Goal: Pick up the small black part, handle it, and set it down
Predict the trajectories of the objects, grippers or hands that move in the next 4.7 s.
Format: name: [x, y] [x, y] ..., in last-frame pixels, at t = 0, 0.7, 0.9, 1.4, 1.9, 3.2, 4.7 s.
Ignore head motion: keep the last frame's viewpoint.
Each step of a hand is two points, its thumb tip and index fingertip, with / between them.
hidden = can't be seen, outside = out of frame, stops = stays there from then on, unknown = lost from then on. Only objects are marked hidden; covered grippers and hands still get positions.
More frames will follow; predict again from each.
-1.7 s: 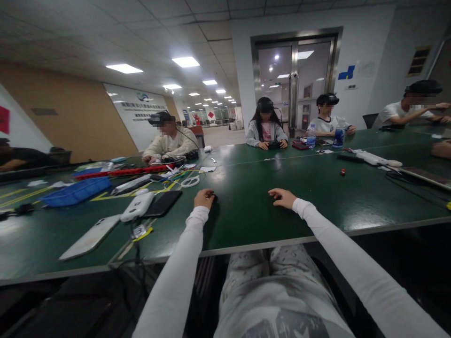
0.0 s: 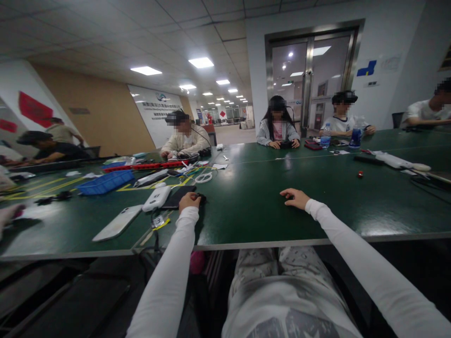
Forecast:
left hand: [200, 198]/[196, 195] [201, 197]/[197, 196] [201, 197]/[196, 196] [203, 197]/[196, 195] [204, 198]/[201, 195] [205, 196]/[202, 194] [208, 196]/[207, 195]

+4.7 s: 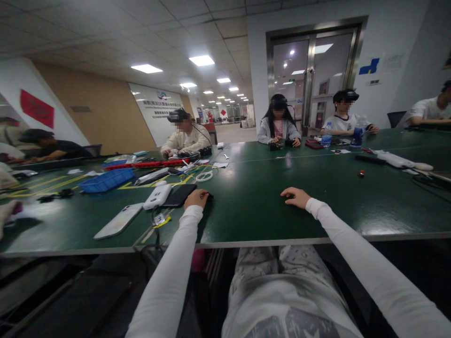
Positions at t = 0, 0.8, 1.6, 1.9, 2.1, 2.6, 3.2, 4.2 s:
small black part: [209, 196] [217, 196] [241, 196] [262, 194] [271, 194] [281, 196] stops
left hand: [208, 195]/[208, 193] [216, 195]/[218, 193] [243, 198]/[247, 191] [261, 198]/[267, 189] [269, 198]/[274, 188] [273, 198]/[276, 191] [275, 198]/[275, 194] [279, 197]/[278, 193]

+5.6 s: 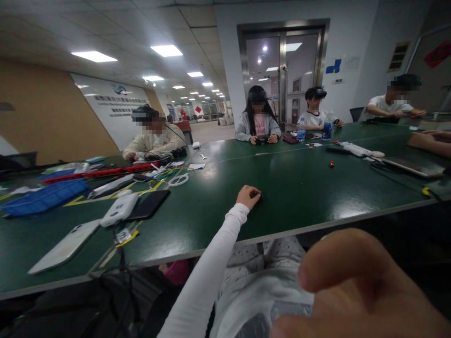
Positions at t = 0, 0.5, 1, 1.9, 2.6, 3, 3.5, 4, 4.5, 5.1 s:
small black part: [256, 194] [257, 195] [255, 194] [263, 190] [262, 192] [244, 188] [176, 203] [178, 205] stops
left hand: [259, 195]/[259, 193] [259, 196]/[259, 193] [258, 195]/[258, 192] [259, 192]/[259, 189] [237, 180]/[236, 179] [245, 188]/[245, 185] [175, 199]/[172, 200] [170, 202]/[168, 203] [175, 201]/[171, 202] [178, 202]/[174, 204]

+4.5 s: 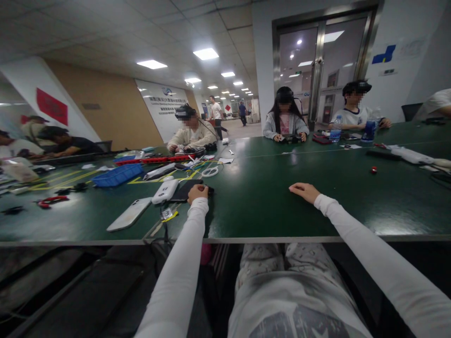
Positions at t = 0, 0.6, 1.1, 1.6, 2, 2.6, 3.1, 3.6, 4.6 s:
small black part: [210, 191] [211, 190] [218, 190] [276, 186] [289, 188] [290, 188] [289, 189] [290, 189] [206, 189]
left hand: [207, 187]/[204, 187] [210, 188]/[206, 189] [220, 188]/[217, 188] [277, 189]/[278, 185] [287, 190]/[288, 186] [287, 189]/[287, 186] [282, 181]/[280, 178] [269, 174]/[268, 173] [208, 187]/[205, 186]
right hand: [292, 189]/[290, 189] [291, 190]/[289, 190] [291, 191]/[289, 190] [289, 198]/[286, 184] stops

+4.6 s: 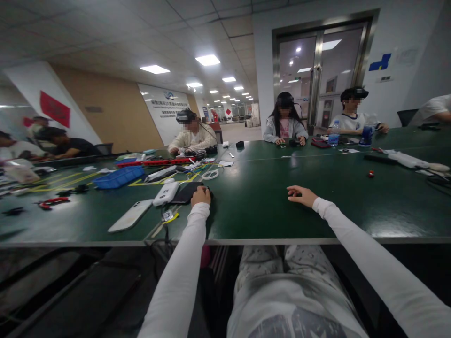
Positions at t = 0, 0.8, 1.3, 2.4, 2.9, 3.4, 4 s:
small black part: [207, 192] [208, 193] [209, 193] [209, 194] [210, 194] [252, 191] [288, 191]
left hand: [209, 190]/[206, 189] [207, 191]/[205, 191] [208, 192]/[207, 191] [208, 193]/[207, 191] [209, 193]/[208, 192] [254, 192]/[254, 189] [285, 192]/[286, 189]

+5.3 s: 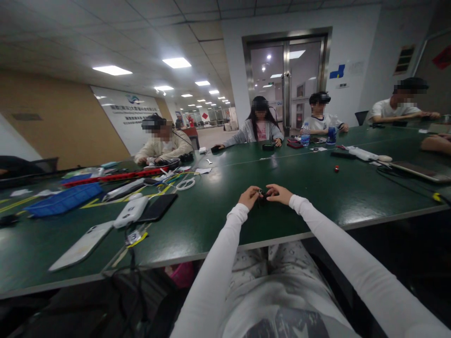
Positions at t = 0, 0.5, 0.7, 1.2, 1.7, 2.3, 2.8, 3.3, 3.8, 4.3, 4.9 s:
small black part: [261, 194] [209, 197] [186, 205] [185, 207] [186, 207] [186, 207] [187, 207] [186, 206] [222, 202] [267, 198] [267, 198]
left hand: [259, 194]/[260, 190] [205, 197]/[205, 194] [184, 203]/[182, 200] [181, 205]/[178, 205] [183, 206]/[180, 205] [183, 205]/[180, 206] [184, 205]/[180, 206] [184, 205]/[179, 205] [221, 201]/[220, 199] [264, 202]/[266, 198] [264, 201]/[264, 198]
right hand: [268, 200]/[266, 188] [269, 200]/[267, 189] [269, 201]/[267, 191] [270, 203]/[267, 193] [270, 203]/[267, 194] [270, 203]/[267, 194] [270, 203]/[267, 195] [270, 203]/[266, 196] [269, 204]/[266, 195] [269, 209]/[264, 194] [268, 208]/[264, 195]

